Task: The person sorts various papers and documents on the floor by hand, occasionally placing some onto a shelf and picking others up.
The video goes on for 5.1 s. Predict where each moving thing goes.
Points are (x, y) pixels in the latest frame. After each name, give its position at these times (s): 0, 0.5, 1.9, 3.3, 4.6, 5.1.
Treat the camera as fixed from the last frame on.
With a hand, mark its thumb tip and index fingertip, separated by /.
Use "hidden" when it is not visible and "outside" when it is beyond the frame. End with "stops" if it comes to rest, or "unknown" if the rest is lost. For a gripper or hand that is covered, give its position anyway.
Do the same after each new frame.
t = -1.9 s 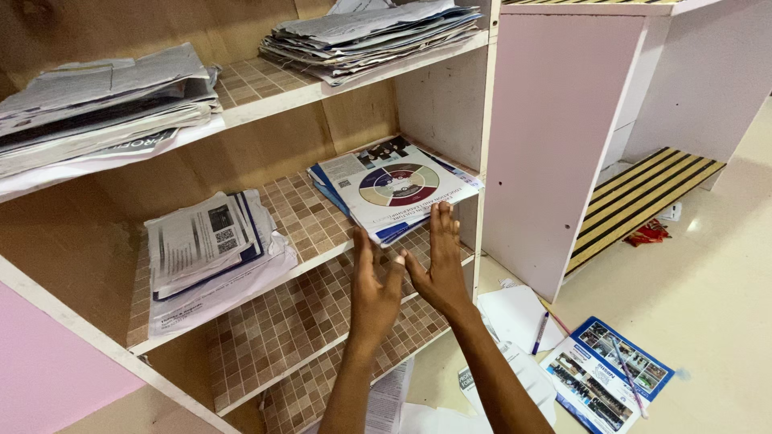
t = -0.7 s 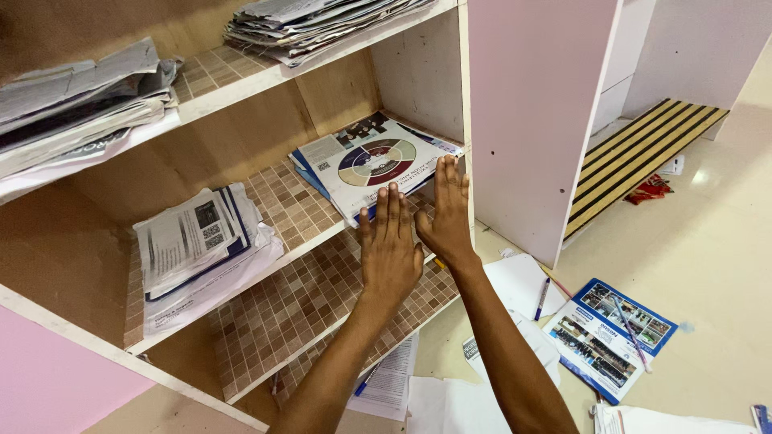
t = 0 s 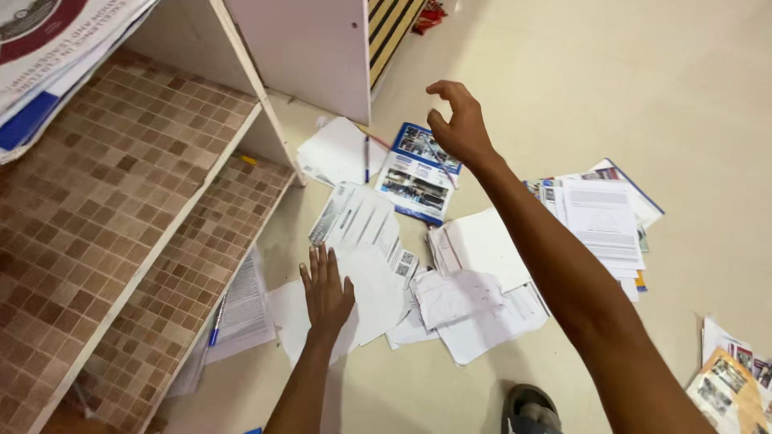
bundle of papers with crumpled white sheet: (458, 299) (458, 299) (440, 282) (431, 236) (359, 376) (355, 382)
white sheet with sparse printed text: (495, 328) (495, 328) (495, 328) (414, 331) (429, 382) (429, 382)
left hand: (345, 279)/(329, 250) (355, 302)/(335, 270) (401, 303)/(371, 275) (404, 312)/(375, 297) (350, 387)/(358, 373) (376, 390)/(373, 379)
right hand: (436, 116)/(432, 92) (442, 191)/(441, 178) (421, 251)/(426, 246) (439, 180)/(440, 185) (420, 298)/(410, 287) (401, 307)/(399, 286)

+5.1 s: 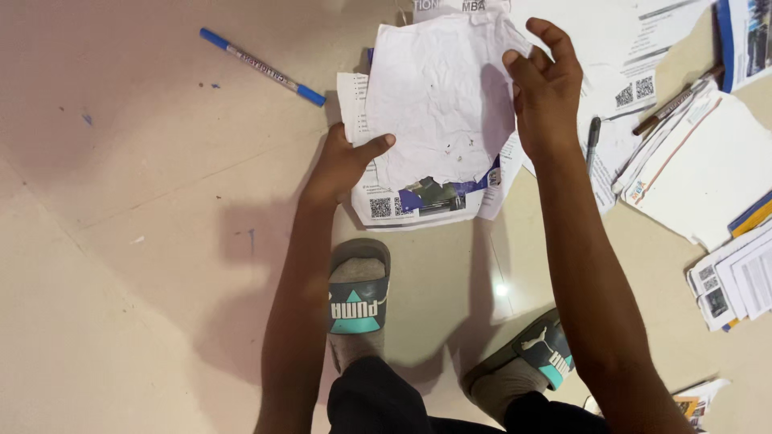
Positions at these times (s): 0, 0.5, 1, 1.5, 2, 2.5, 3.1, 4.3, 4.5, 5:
bundle of papers with crumpled white sheet: (434, 115) (432, 106) (431, 104) (390, 97) (375, 101) (382, 102) (394, 158) (405, 134) (397, 130) (376, 127)
white sheet with sparse printed text: (501, 181) (501, 181) (501, 181) (492, 125) (487, 117) (554, 84) (438, 112) (433, 122) (421, 119) (399, 111)
torn paper scrap with dark photo: hidden (554, 61) (554, 61) (554, 61) (554, 61) (554, 61) (554, 61) (554, 61) (554, 61) (518, 57)
left hand: (391, 138)/(388, 122) (390, 132)/(386, 113) (388, 133)/(384, 116) (358, 117)/(349, 99) (345, 121)/(333, 105) (347, 123)/(337, 105) (373, 147)/(370, 129) (384, 138)/(377, 129) (375, 140)/(369, 125) (355, 137)/(349, 123)
right hand: (507, 62)/(525, 28) (479, 109)/(479, 95) (476, 111)/(489, 84) (500, 85)/(530, 68) (509, 104)/(547, 77) (622, 54)/(628, 48) (490, 81)/(495, 70) (490, 88)/(512, 59) (503, 82)/(533, 50) (513, 88)/(517, 76)

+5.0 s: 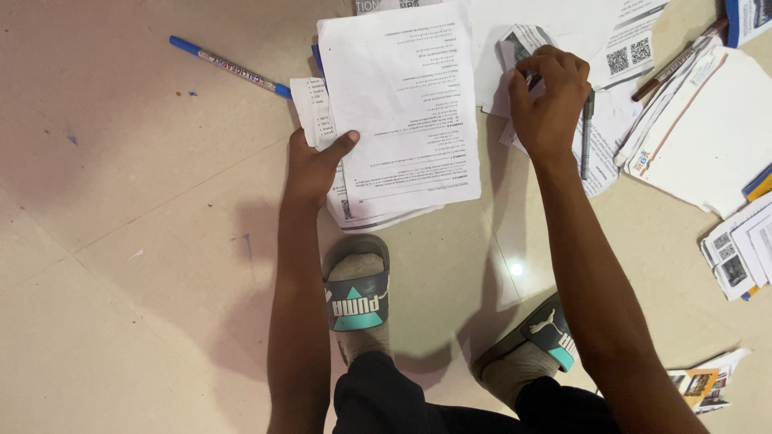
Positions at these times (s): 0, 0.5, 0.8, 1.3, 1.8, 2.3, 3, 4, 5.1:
bundle of papers with crumpled white sheet: (376, 124) (362, 124) (383, 129) (391, 135) (390, 134) (389, 132) (391, 127) (356, 151) (356, 180)
white sheet with sparse printed text: (401, 108) (387, 109) (408, 117) (411, 128) (411, 128) (408, 129) (409, 124) hidden hidden
torn paper scrap with dark photo: (525, 51) (627, 30) (632, 31) (399, 127) (393, 120) (382, 115) (380, 112) hidden hidden
profile evaluation form with QR codes and photo: (555, 22) (555, 22) (555, 22) (555, 22) (555, 22) (555, 22) (529, 54) (284, 223) (275, 235)
left hand: (356, 136)/(349, 121) (339, 135)/(328, 114) (356, 142)/(350, 124) (363, 145)/(363, 129) (362, 142)/(363, 127) (369, 141)/(364, 126) (371, 137)/(365, 124) (349, 177)/(343, 160) (341, 195)/(338, 178)
right hand: (517, 82)/(521, 69) (658, 27)/(655, 37) (635, 32)/(640, 42) (394, 171)/(396, 159) (401, 164)/(405, 157) (494, 74)/(523, 32) (534, 53)/(585, 21) (420, 231)/(375, 214) (419, 233)/(362, 209)

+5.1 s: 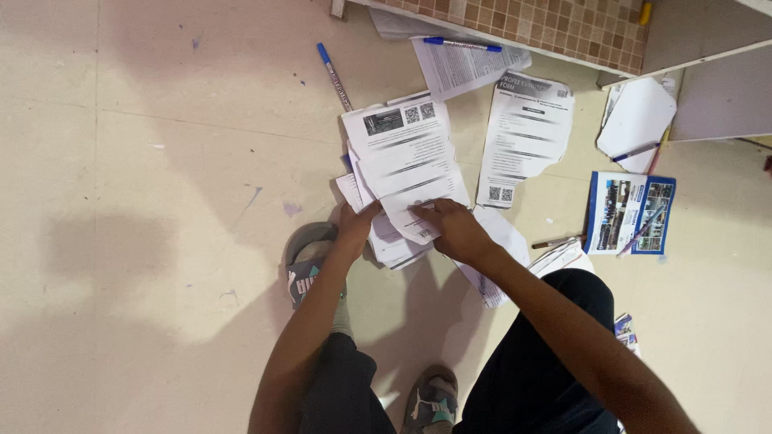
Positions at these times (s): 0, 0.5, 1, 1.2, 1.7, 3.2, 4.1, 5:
bundle of papers with crumpled white sheet: (392, 199) (397, 182) (400, 177) (399, 176) (412, 204) (315, 175) (357, 182) (400, 174)
profile evaluation form with QR codes and photo: (410, 169) (423, 153) (417, 153) (415, 154) (418, 160) (325, 151) (374, 158) (406, 111)
white sheet with dense printed text: (464, 66) (464, 66) (464, 66) (464, 66) (464, 66) (433, 144) (461, 152) (417, 184)
blue and silver marker pen: (462, 45) (462, 45) (462, 45) (462, 45) (462, 45) (474, 100) stops
left hand: (377, 203)/(378, 193) (379, 199)/(379, 189) (378, 205)/(380, 192) (387, 197)/(385, 191) (391, 211)/(391, 205) (314, 208)/(291, 193) (344, 209)/(335, 198) (378, 198)/(379, 189)
right hand: (438, 240)/(412, 206) (424, 235)/(406, 204) (410, 249)/(408, 203) (407, 255)/(407, 205) (431, 106)/(441, 77) (441, 159)/(470, 118) (464, 156)/(489, 137) (434, 174)/(451, 154)

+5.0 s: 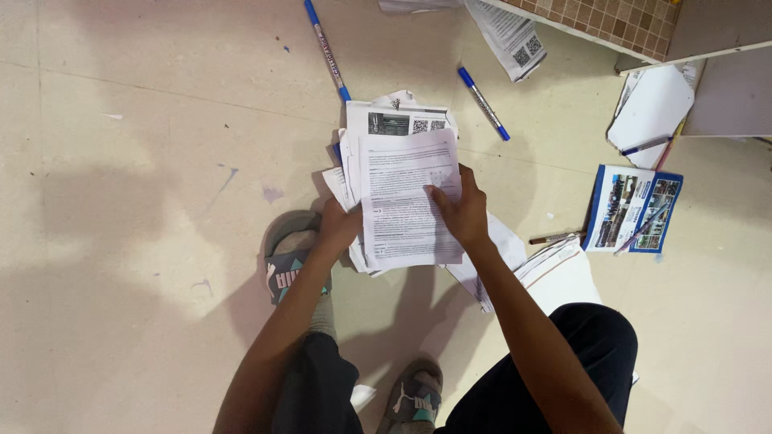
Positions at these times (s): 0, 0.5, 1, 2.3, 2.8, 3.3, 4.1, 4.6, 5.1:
bundle of papers with crumpled white sheet: (392, 181) (395, 184) (403, 191) (397, 189) (392, 184) (392, 187) (397, 202) (391, 192) (392, 186)
white sheet with dense printed text: (410, 199) (412, 203) (418, 208) (407, 200) (405, 198) (361, 186) (403, 255) (382, 253) hidden
profile evaluation form with QR codes and photo: (416, 6) (416, 6) (397, 8) (421, 218) (416, 347) (420, 231) (382, 155) (397, 183) (394, 185)
right hand: (430, 188)/(450, 167) (428, 181)/(461, 152) (413, 51)/(405, 8) (476, 203)/(469, 201) (417, 369)/(407, 371) (473, 174)/(475, 174) (426, 188)/(428, 176) (466, 197)/(462, 184) (454, 205)/(452, 189)

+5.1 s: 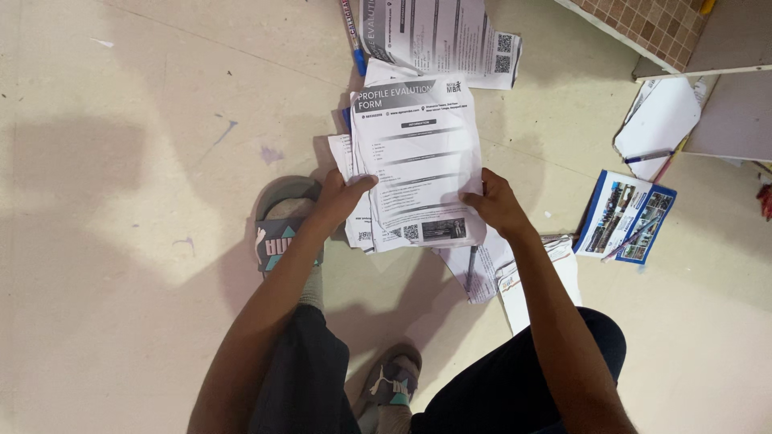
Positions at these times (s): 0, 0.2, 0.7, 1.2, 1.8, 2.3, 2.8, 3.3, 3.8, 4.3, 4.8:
bundle of papers with crumpled white sheet: (404, 169) (398, 165) (404, 184) (400, 177) (397, 168) (394, 164) (399, 165) (401, 179) (404, 188) (404, 187) (400, 179)
torn profile evaluation form with QR codes: (437, 42) (437, 42) (437, 42) (438, 19) (408, 73) (405, 153) (401, 165) (395, 184) (397, 196) (399, 200) (389, 185)
profile evaluation form with QR codes and photo: (419, 163) (410, 167) (417, 189) (409, 183) (406, 167) (369, 136) hidden hidden hidden hidden hidden
left hand: (374, 181)/(375, 173) (375, 179)/(375, 172) (377, 193)/(376, 186) (376, 188)/(376, 180) (371, 184)/(373, 179) (369, 182)/(374, 177) (373, 190)/(375, 175) (384, 200)/(384, 186) (385, 204)/(386, 187) (386, 204)/(385, 191) (386, 195)/(383, 177)
right hand: (463, 197)/(463, 180) (450, 204)/(449, 189) (447, 107)/(450, 63) (458, 95)/(460, 73) (478, 135)/(491, 116) (380, 176)/(387, 154) (387, 162)/(388, 153) (413, 98)/(404, 84) (388, 126)/(374, 92) (405, 120)/(394, 104) (415, 169)/(474, 117)

